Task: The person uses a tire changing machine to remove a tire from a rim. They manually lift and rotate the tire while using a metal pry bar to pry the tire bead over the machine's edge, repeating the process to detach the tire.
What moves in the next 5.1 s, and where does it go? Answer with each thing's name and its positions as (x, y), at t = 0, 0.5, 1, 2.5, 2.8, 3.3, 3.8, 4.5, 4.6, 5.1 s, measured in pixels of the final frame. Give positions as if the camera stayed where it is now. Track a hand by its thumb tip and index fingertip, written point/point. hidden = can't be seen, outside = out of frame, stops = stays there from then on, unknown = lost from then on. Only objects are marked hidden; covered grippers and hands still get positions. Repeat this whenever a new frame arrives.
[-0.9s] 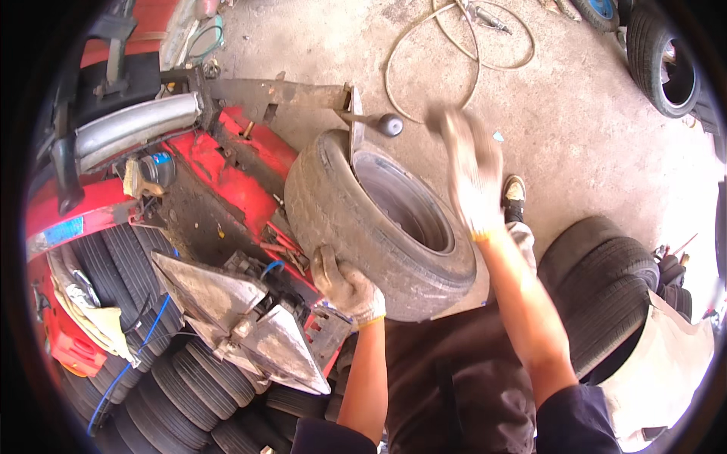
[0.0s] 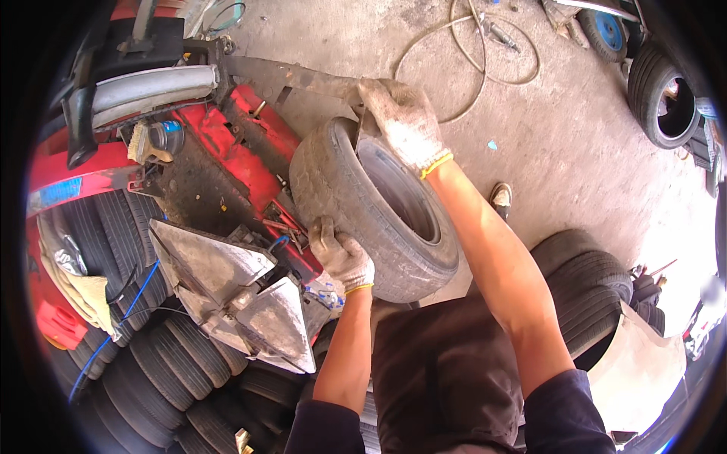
metal bead breaker arm with blade and handle: (332, 85) (329, 91) (332, 96) (323, 91) (332, 90) (330, 88) (323, 91) (322, 92) stops
right hand: (360, 88)/(358, 101) (367, 85)/(360, 100) (373, 77)/(360, 99) (354, 99)/(360, 105) (365, 96)/(367, 105) (365, 106)/(368, 104) (367, 100)/(368, 111) (365, 102)/(367, 110) (365, 115)/(363, 108) (365, 104)/(365, 120)

